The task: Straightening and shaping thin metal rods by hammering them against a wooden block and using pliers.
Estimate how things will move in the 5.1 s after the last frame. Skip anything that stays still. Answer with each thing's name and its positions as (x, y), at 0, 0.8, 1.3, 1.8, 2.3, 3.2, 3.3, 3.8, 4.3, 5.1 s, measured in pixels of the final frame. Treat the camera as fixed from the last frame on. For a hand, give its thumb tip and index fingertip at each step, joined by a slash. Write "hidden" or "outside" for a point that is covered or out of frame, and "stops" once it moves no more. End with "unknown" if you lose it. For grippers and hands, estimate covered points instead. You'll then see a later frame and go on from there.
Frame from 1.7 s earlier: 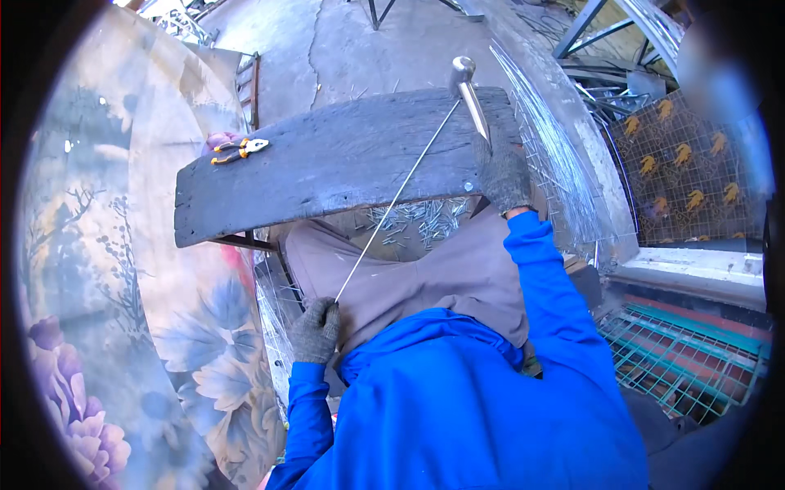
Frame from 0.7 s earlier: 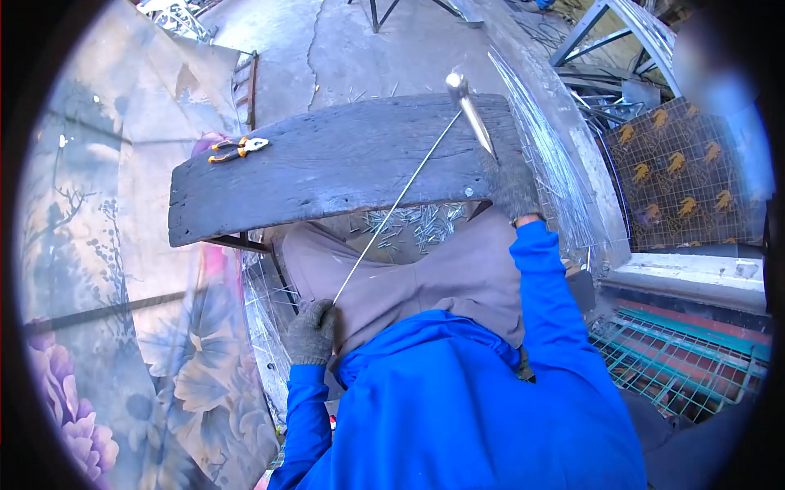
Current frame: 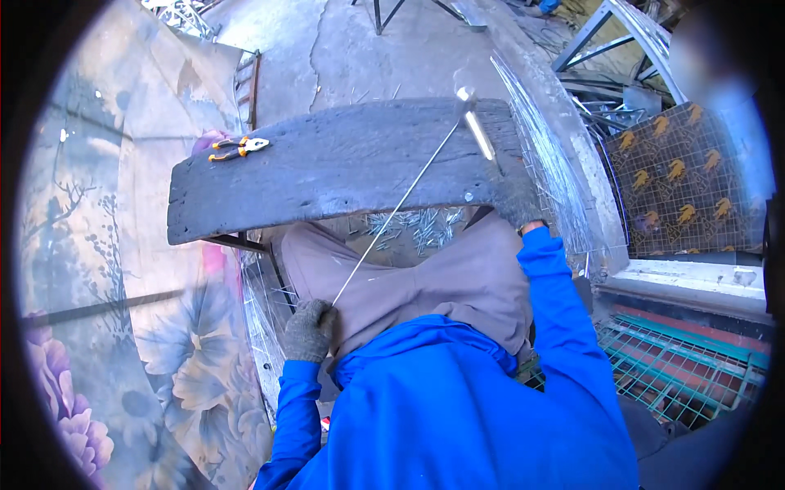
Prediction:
steel hammer: (476, 127) (458, 152) (446, 153) (429, 179) (447, 184) (489, 160) (489, 161) stops
thin straight metal rod: (397, 207) (394, 205) (393, 209) (393, 202) (403, 196) (464, 157) (462, 157) (468, 152) stops
left hand: (332, 313)/(327, 308) (331, 310)/(325, 306) (331, 311)/(326, 308) (336, 302)/(330, 299) (349, 295)/(346, 298) (448, 175)/(488, 161) (446, 174)/(485, 160) (457, 169)/(489, 170) (456, 171)/(488, 178) (456, 177)/(490, 185)
right hand: (491, 158)/(497, 151) (478, 191)/(484, 179) (461, 200)/(471, 191) (449, 222)/(459, 208) (459, 230)/(462, 224) (477, 218)/(485, 212) (477, 218)/(483, 214) (478, 214)/(480, 214) (470, 229)/(479, 210) (463, 230)/(475, 212)

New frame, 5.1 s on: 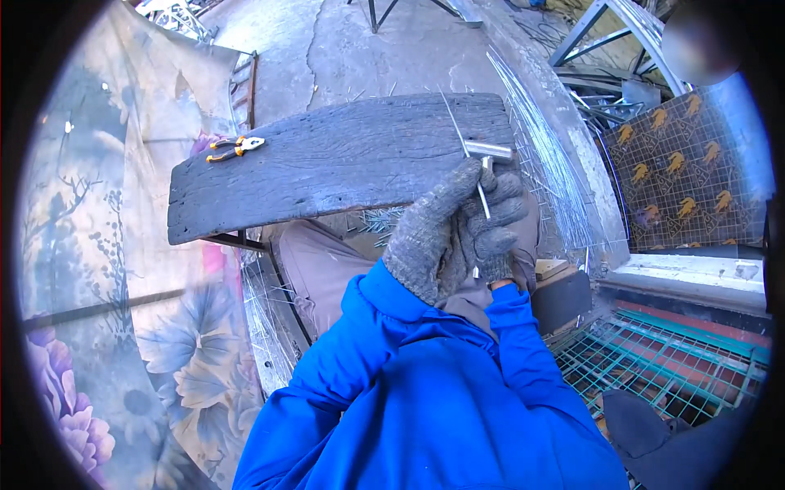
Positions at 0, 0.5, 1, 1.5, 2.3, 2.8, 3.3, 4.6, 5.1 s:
steel hammer: (487, 162) (490, 165) (486, 181) (487, 185) (478, 184) (476, 182) (483, 182) (487, 170) (486, 181)
thin straight metal rod: (465, 149) (467, 152) (447, 185) (322, 174) hidden hidden (407, 159) (450, 174) (445, 196)
left hand: (453, 172)/(488, 179) (451, 170)/(483, 187) (452, 241)/(452, 242) (212, 291)/(222, 286) (340, 128)/(335, 128) (339, 170)/(345, 179) (378, 266)/(382, 262) (425, 183)/(469, 174) (426, 217)/(453, 226)

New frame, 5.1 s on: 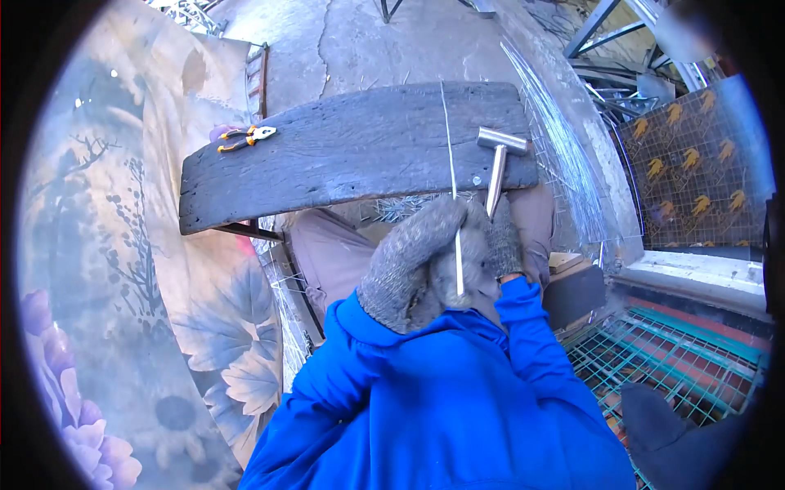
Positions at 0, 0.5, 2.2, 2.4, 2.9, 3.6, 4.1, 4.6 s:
steel hammer: (498, 171) (500, 173) (463, 152) (458, 149) (463, 137) (473, 110) (498, 121) (499, 145)
thin straight metal rod: (454, 184) (408, 206) (406, 217) (405, 218) (406, 214) (410, 204) (405, 210) (450, 142)
left hand: (434, 206)/(463, 214) (367, 310)/(368, 312) (369, 314)/(368, 309) (367, 314)/(370, 308) (368, 313)/(369, 306) (369, 312)/(368, 308) (364, 309)/(366, 312) (431, 155)/(469, 153)
right hand: (473, 207)/(495, 195) (490, 200)/(479, 205) (465, 195)/(481, 184) (461, 198)/(479, 184) (469, 181)/(483, 168) (481, 146)/(494, 129) (492, 147)/(507, 149) (492, 187)/(510, 175)

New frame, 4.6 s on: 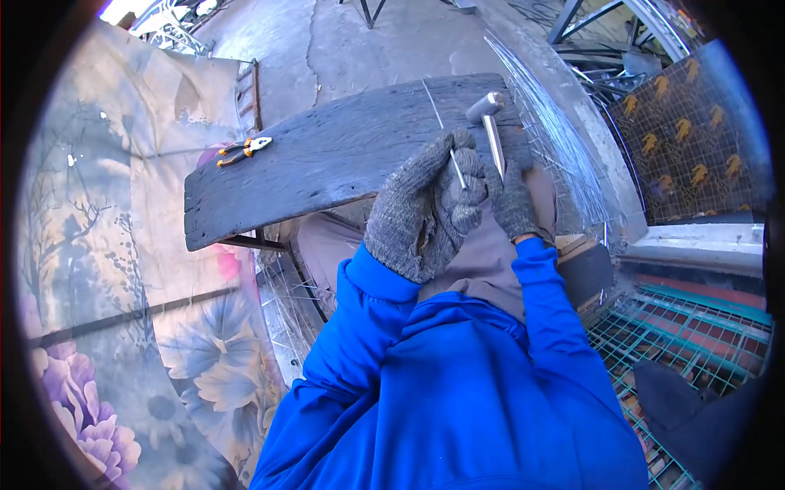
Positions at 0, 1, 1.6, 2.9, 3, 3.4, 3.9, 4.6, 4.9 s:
steel hammer: (493, 136) (467, 130) (472, 138) (458, 140) stops
thin straight metal rod: (443, 130) (442, 155) (479, 149) hidden hidden hidden hidden hidden hidden
left hand: (426, 144)/(461, 138) (432, 177)/(452, 175) (491, 206)/(487, 214) (521, 140)/(513, 131) (523, 142)/(517, 132) stops
right hand: (490, 176)/(507, 164) (477, 178)/(473, 164) (494, 179)/(473, 155) (599, 165)/(601, 164) (588, 175)/(589, 175) (550, 187)/(559, 184) (524, 208)/(523, 201) (513, 183)/(516, 183) (544, 169)/(546, 167)

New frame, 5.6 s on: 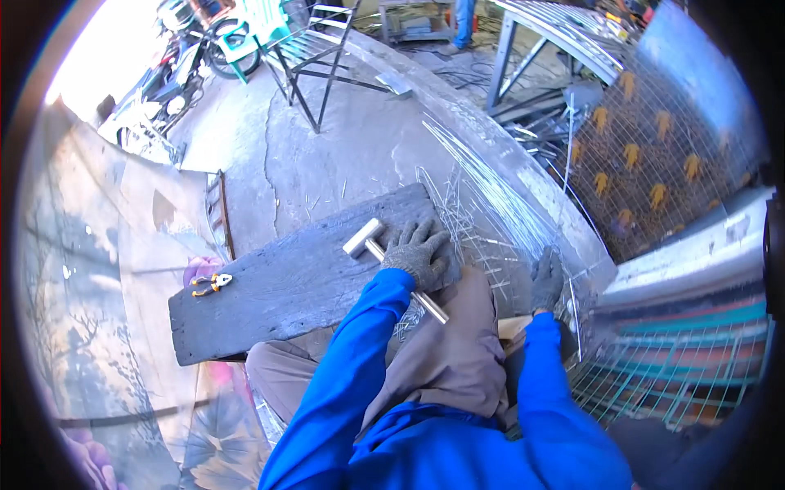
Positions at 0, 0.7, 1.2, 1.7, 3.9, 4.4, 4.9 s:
metal rod with short crosspieces: (568, 165) (460, 224) (346, 277) (352, 273) (331, 278) (339, 269) (344, 264)
left hand: (442, 264)/(441, 233) (397, 322)/(402, 305) (394, 359)/(399, 346) (400, 348)/(405, 340) (381, 349)/(388, 341) (388, 347)/(394, 338) (390, 342)/(396, 334)
right hand: (540, 253)/(542, 246) (465, 265)/(435, 272) (383, 340)/(371, 313) (507, 262)/(512, 256) unknown

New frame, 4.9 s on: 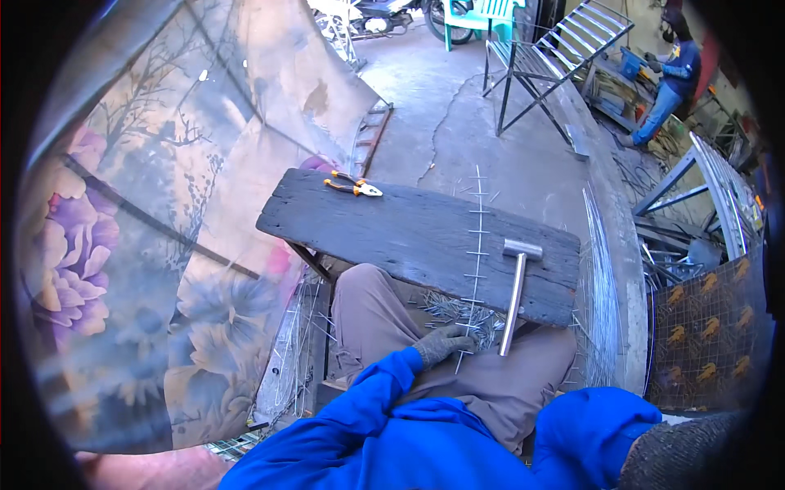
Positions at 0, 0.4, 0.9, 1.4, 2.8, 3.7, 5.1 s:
metal rod with short crosspieces: (478, 260) (481, 262) (477, 271) (471, 266) (487, 276) (585, 165) (438, 157)
orange and black pliers: (355, 186) (355, 186) (355, 186) (355, 186) (354, 194) (372, 224) (509, 234)
left hand: (470, 343)/(475, 341) (472, 342)/(476, 339) (470, 347)/(474, 342) (472, 341)/(479, 339) (340, 214)/(337, 202) (366, 244)/(358, 232) (480, 265)/(490, 228)
right hand: (678, 305)/(692, 250) (570, 324)/(579, 286) (559, 342)/(572, 316) (539, 326)/(550, 304) (487, 314)/(481, 315) (527, 277)/(523, 266) (491, 280)/(494, 267)

